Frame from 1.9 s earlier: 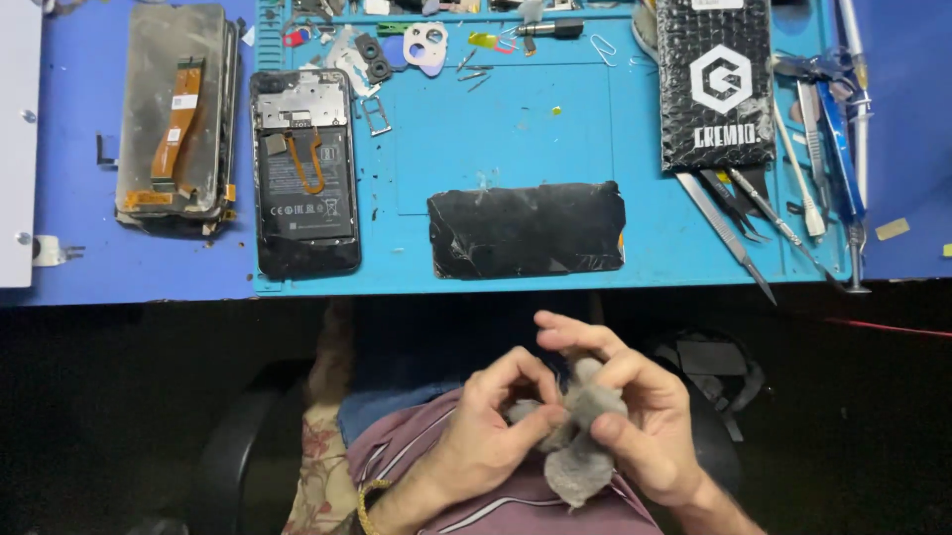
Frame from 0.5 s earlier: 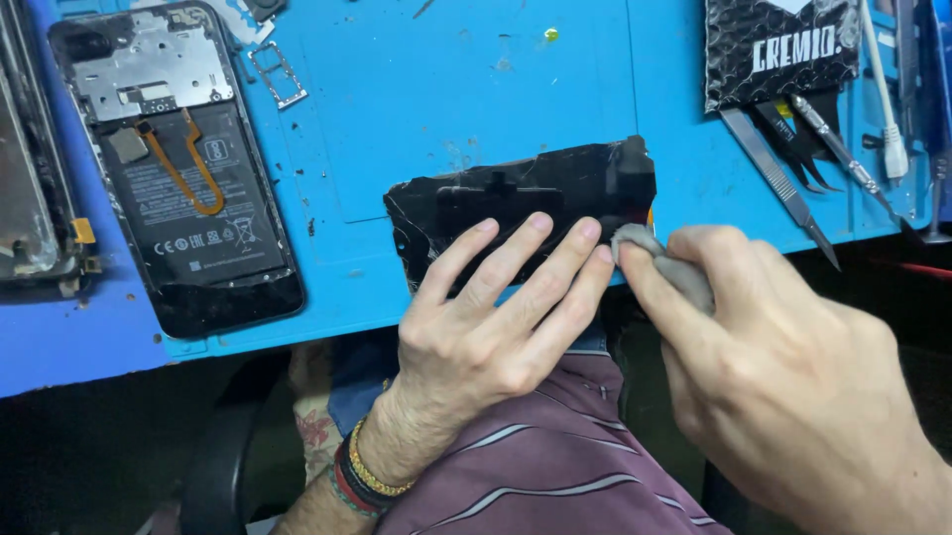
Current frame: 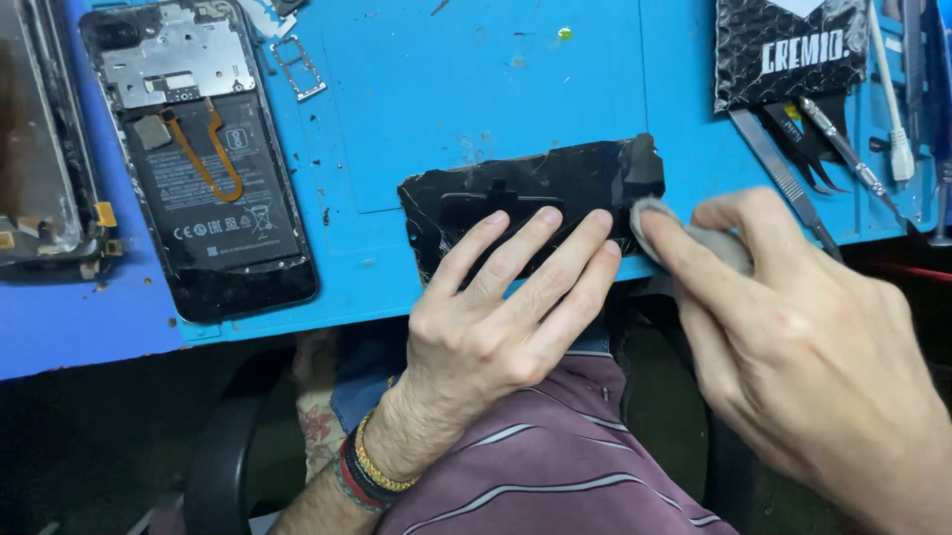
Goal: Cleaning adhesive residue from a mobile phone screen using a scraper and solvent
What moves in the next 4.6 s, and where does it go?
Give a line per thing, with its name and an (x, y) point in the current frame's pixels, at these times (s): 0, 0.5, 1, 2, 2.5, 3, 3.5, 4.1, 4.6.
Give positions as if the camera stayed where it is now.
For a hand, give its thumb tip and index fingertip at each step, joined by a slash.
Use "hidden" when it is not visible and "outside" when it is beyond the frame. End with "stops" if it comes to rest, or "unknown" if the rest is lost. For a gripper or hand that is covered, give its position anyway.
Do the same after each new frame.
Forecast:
grey cleaning cloth: (702, 247) (704, 249) (717, 249) (718, 204) (703, 182) (692, 178) (737, 181) (729, 165) (715, 159)
right hand: (681, 270)/(648, 201) (679, 277)/(650, 206) (690, 270)/(657, 205) (697, 252)/(655, 182) (686, 234)/(654, 152) (677, 238)/(643, 159) (707, 219)/(661, 156) (705, 207)/(653, 146) (696, 215)/(649, 151)

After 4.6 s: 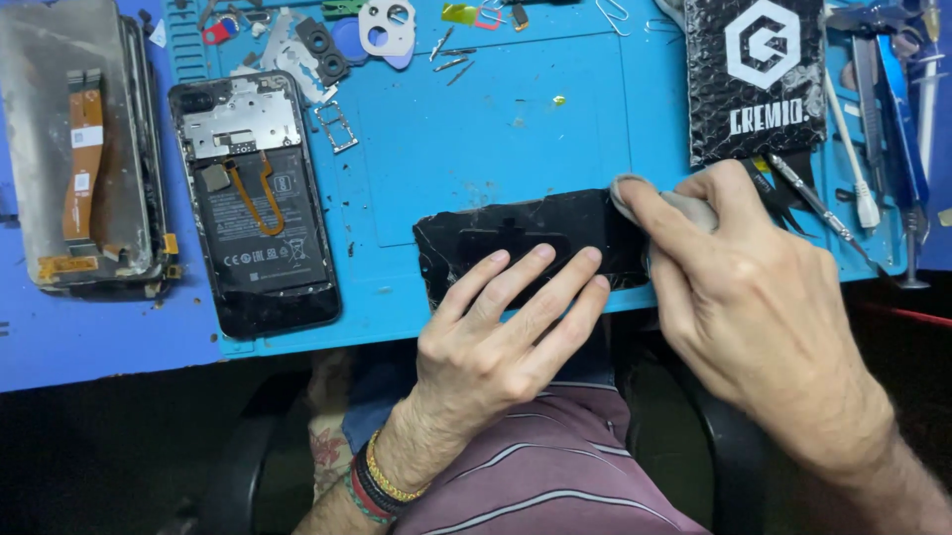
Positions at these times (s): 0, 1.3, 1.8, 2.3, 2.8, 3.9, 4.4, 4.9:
grey cleaning cloth: (683, 208) (708, 220) (711, 221) (703, 209) (688, 204) (695, 247) (681, 266) (676, 279)
right hand: (668, 257)/(627, 200) (675, 250)/(625, 207) (674, 249)/(621, 210) (676, 238)/(620, 199) (678, 242)/(621, 203) (674, 266)/(629, 207) (663, 282)/(618, 224) (663, 298)/(610, 236)

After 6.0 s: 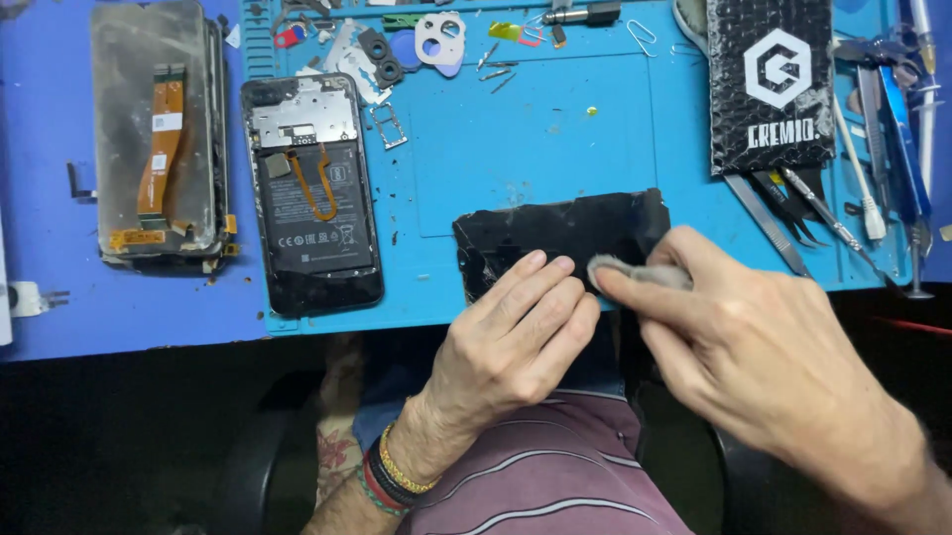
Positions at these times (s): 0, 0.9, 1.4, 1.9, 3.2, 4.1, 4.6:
grey cleaning cloth: (654, 275) (612, 209) (613, 214) (618, 215) (597, 237) (591, 281) (648, 272)
left hand: (584, 304)/(591, 301) (561, 303)/(566, 327) (552, 305)/(555, 337) (552, 303)/(555, 339) (556, 304)/(552, 335) (490, 310)/(502, 305) (491, 306)/(503, 304)
right hand: (640, 288)/(589, 246) (613, 259)/(561, 219) (610, 264)/(560, 224) (632, 252)/(564, 221) (613, 273)/(555, 232) (633, 311)/(558, 283) (661, 313)/(578, 288)

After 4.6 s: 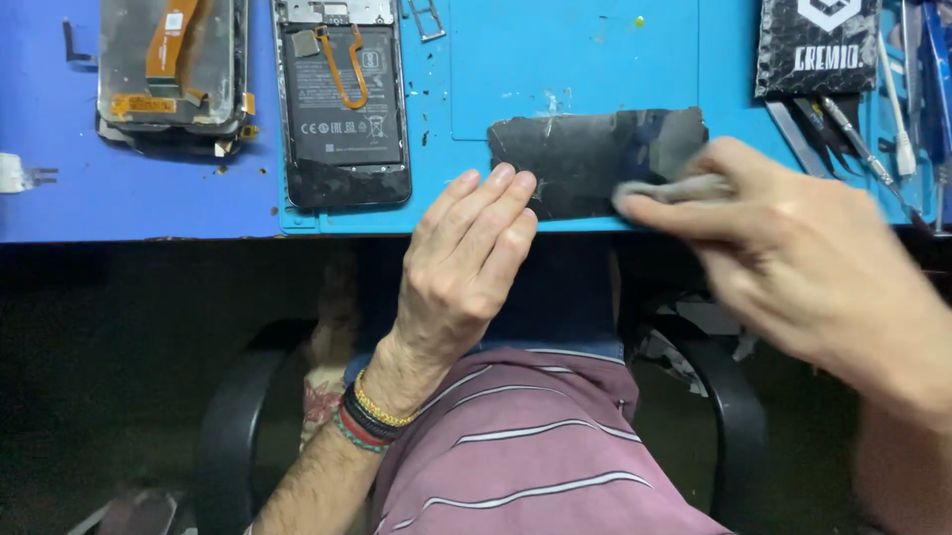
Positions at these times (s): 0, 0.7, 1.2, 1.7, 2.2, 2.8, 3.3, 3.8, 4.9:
grey cleaning cloth: (684, 190) (696, 194) (696, 187) (681, 194) (683, 194) (680, 185) (678, 189) (692, 180) (684, 163)
right hand: (694, 233)/(607, 209) (712, 231)/(628, 211) (708, 221)/(632, 198) (696, 227)/(619, 200) (692, 228)/(617, 197) (683, 225)/(608, 201) (678, 226)/(603, 198) (693, 223)/(610, 190) (674, 206)/(603, 170)

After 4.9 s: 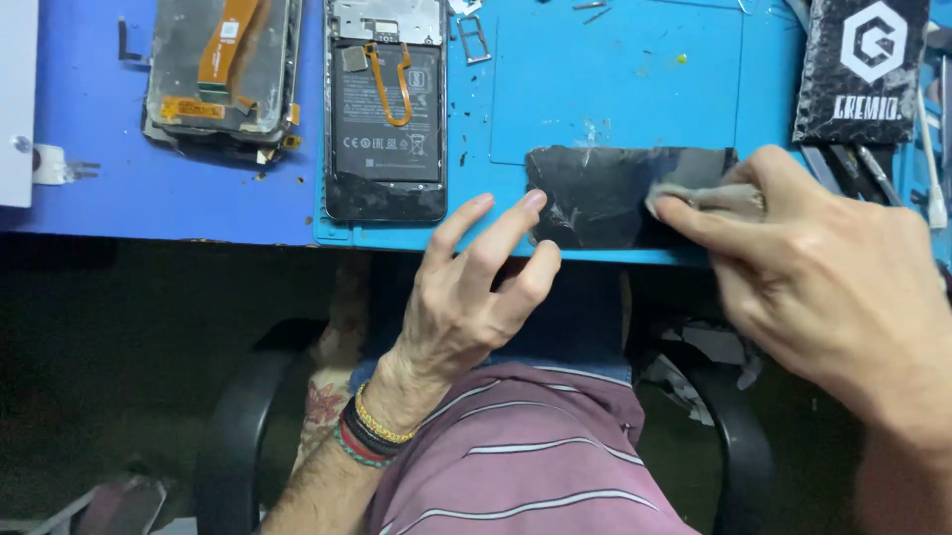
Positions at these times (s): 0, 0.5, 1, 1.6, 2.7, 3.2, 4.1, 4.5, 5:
grey cleaning cloth: (717, 199) (678, 214) (613, 231) (647, 208) (596, 198) (582, 163) (598, 192) (614, 155) (644, 154)
left hand: (536, 239)/(551, 249) (516, 233)/(531, 252) (515, 229)/(524, 258) (519, 227)/(526, 264) (527, 256)/(539, 240) (530, 257)/(538, 245) stops
right hand: (704, 241)/(634, 199) (683, 251)/(611, 212) (641, 269)/(571, 231) (661, 241)/(594, 204) (619, 250)/(546, 210) (577, 193)/(525, 159) (599, 226)/(542, 184) (612, 214)/(559, 167) (637, 209)/(580, 167)

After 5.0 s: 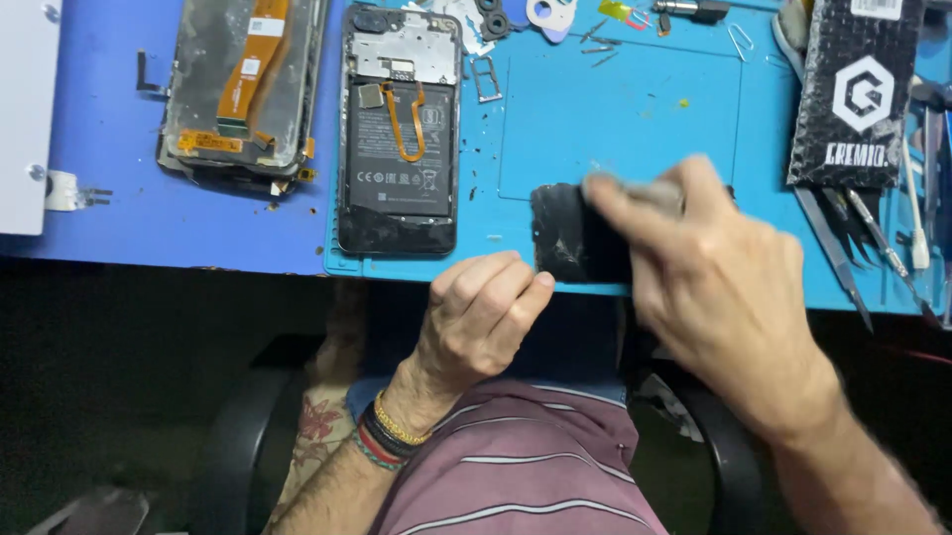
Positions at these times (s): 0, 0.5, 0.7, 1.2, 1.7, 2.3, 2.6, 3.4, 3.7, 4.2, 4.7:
grey cleaning cloth: (647, 195) (637, 280) (618, 280) (656, 402) (664, 400) hidden hidden (622, 323) (624, 323) (632, 317) (640, 312)
metal scraper with thin silver handle: (891, 256) (891, 256) (891, 256) (891, 256) (891, 256) (948, 286) outside (884, 201) (894, 209) (872, 215) (881, 205)
left hand: (535, 286)/(547, 281) (537, 286)/(550, 285) (536, 279)/(551, 283) (603, 441)/(602, 418) (701, 414)/(648, 398) (641, 278)/(686, 266) (643, 283)/(655, 265) (627, 282)/(662, 261) (631, 279)/(661, 267) (639, 278)/(665, 257) (640, 269)/(668, 254)
right hand: (640, 246)/(585, 204) (648, 300)/(594, 249) (634, 327)/(586, 289) (649, 421)/(640, 362) (915, 287)/(932, 276) outside outside/(936, 304) (832, 186)/(871, 175) (822, 197)/(873, 196) (802, 208)/(845, 207) (827, 199)/(870, 187)

